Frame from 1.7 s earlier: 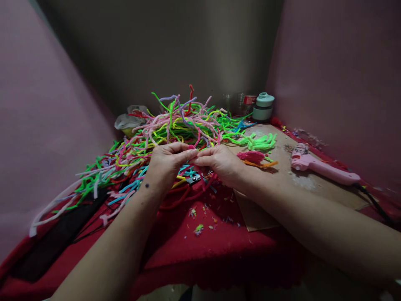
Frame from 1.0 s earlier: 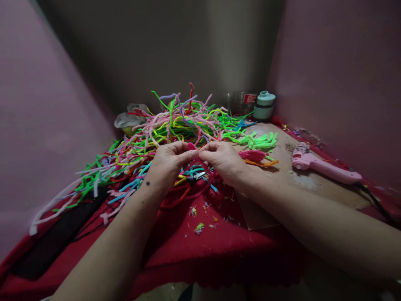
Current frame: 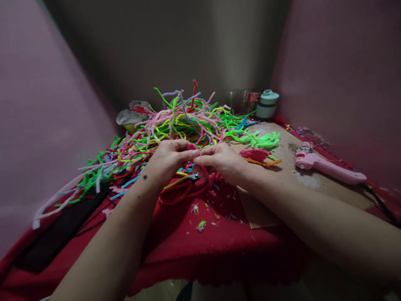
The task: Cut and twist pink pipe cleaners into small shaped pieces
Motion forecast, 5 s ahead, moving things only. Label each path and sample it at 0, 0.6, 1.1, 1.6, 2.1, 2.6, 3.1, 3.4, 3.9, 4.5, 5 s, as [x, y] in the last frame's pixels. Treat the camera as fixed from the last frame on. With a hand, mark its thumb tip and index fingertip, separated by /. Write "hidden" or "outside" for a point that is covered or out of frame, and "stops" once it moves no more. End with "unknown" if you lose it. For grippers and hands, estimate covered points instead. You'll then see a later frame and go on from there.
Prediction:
pink pipe cleaner petal: [194, 149] [197, 154] [197, 153] [198, 151] [200, 151] [196, 154] [196, 154] [197, 151] [201, 145] [207, 141] [205, 138]
left hand: [202, 153]/[197, 157] [202, 150]/[193, 157] [196, 156]/[196, 155] [199, 155]/[199, 153] [202, 157]/[201, 157] [198, 146]/[193, 155] [196, 144]/[193, 153] [193, 137]/[191, 146] [197, 141]/[194, 150] [200, 152]/[198, 158] [205, 149]/[202, 155]
right hand: [194, 161]/[196, 169] [189, 162]/[200, 168] [193, 164]/[202, 167] [196, 163]/[201, 167] [198, 166]/[201, 167] [192, 162]/[198, 170] [195, 162]/[200, 169] [194, 161]/[205, 167] [196, 154]/[201, 154] [199, 146]/[207, 152] [200, 145]/[201, 146]

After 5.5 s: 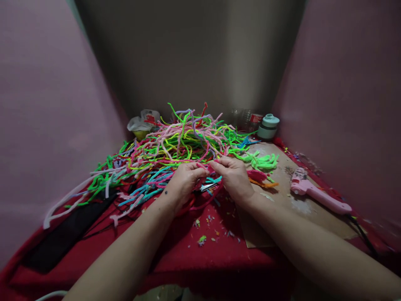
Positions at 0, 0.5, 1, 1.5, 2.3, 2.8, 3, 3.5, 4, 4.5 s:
pink pipe cleaner petal: [211, 166] [212, 163] [213, 161] [214, 163] [217, 162] [219, 164] [219, 163] [215, 166] [218, 164] [215, 165]
left hand: [209, 173]/[206, 178] [208, 171]/[204, 178] [212, 170]/[208, 172] [209, 171]/[206, 173] [213, 170]/[210, 166] [206, 171]/[211, 173] [207, 167]/[208, 170] [209, 172]/[204, 177] [210, 169]/[208, 171] [210, 176]/[208, 187]
right hand: [212, 162]/[212, 172] [207, 165]/[206, 171] [210, 162]/[211, 169] [207, 166]/[208, 168] [209, 165]/[211, 169] [209, 169]/[212, 174] [209, 167]/[211, 173] [210, 167]/[204, 172] [209, 168]/[214, 172] [208, 172]/[207, 173]

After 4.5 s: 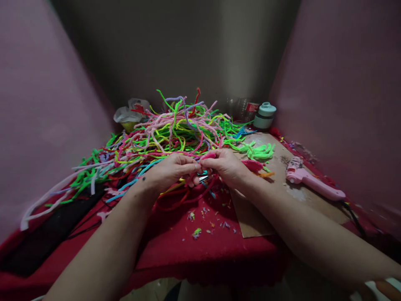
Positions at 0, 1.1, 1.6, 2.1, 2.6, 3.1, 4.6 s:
pink pipe cleaner petal: [209, 156] [206, 151] [220, 144] [243, 158] [247, 152] [239, 157] [239, 157]
left hand: [204, 168]/[202, 179] [196, 157]/[195, 166] [213, 150]/[208, 159] [241, 161]/[236, 158] [237, 155]/[234, 159] [219, 141]/[217, 144] [215, 171]/[212, 176]
right hand: [202, 163]/[201, 165] [209, 146]/[204, 151] [176, 209]/[191, 210] [179, 211]/[185, 214] [180, 211]/[186, 214] [180, 212]/[186, 214] [176, 236]/[186, 234]

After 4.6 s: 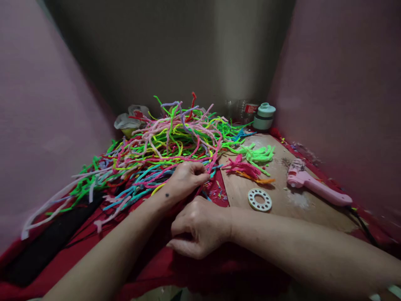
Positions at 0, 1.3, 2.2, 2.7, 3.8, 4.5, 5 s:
long pink pipe cleaner: [212, 161] [207, 155] [212, 150] [216, 144] [210, 154] [230, 143] [250, 132]
scissors with yellow and red handles: [160, 190] [160, 190] [160, 190] [160, 190] [160, 190] [184, 191] [176, 185]
left hand: [211, 176]/[208, 181] [183, 177]/[177, 182] [188, 172]/[180, 180] [171, 159]/[162, 169] [191, 168]/[190, 173] [178, 193]/[180, 192] [178, 192]/[181, 183]
right hand: [170, 247]/[181, 244] [229, 126]/[230, 124] [202, 146]/[200, 157] [229, 125]/[226, 140] [193, 163]/[193, 168] [200, 155]/[199, 159] [206, 146]/[206, 149]

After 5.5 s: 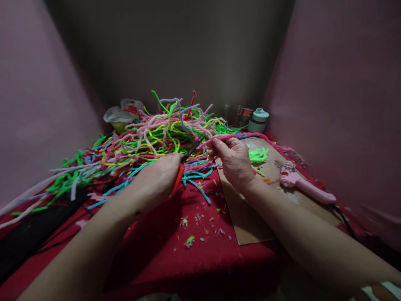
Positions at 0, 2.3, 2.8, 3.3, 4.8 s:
long pink pipe cleaner: [251, 135] [247, 132] [215, 150] [192, 145] [185, 147]
scissors with yellow and red handles: [184, 161] [186, 195] stops
left hand: [183, 178]/[186, 163] [179, 198]/[181, 196] [184, 155]/[187, 162] [152, 135]/[149, 145] [150, 139]/[157, 139]
right hand: [213, 138]/[210, 142] [214, 141]/[215, 143] [202, 152]/[198, 154] [212, 140]/[207, 145] [222, 135]/[217, 131]

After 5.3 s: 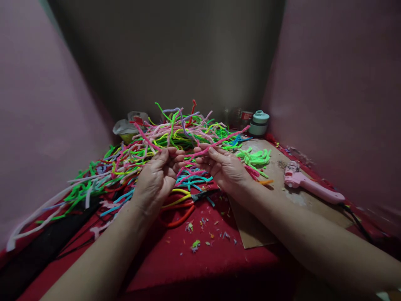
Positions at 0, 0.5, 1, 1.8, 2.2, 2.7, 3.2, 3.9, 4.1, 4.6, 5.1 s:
long pink pipe cleaner: [190, 156] [190, 167] [192, 168] [181, 160] [175, 159] [178, 158] [176, 157] [177, 156] [178, 156] [181, 159] [184, 159]
left hand: [167, 150]/[174, 150] [185, 154]/[189, 154] [194, 160]/[194, 164] [188, 160]/[189, 160] [188, 158]/[187, 158] [195, 164]/[190, 172] [192, 163]/[186, 174] [192, 162]/[182, 175] [191, 160]/[182, 170] [192, 163]/[185, 168] [194, 166]/[187, 172]
right hand: [209, 149]/[206, 147] [197, 162]/[194, 164] [193, 173]/[194, 180] [192, 169]/[195, 173] [194, 168]/[195, 173] [192, 168]/[196, 173] [189, 177]/[188, 185] [189, 175]/[193, 181] [189, 177]/[191, 183] [190, 178]/[190, 181] [192, 177]/[194, 181]

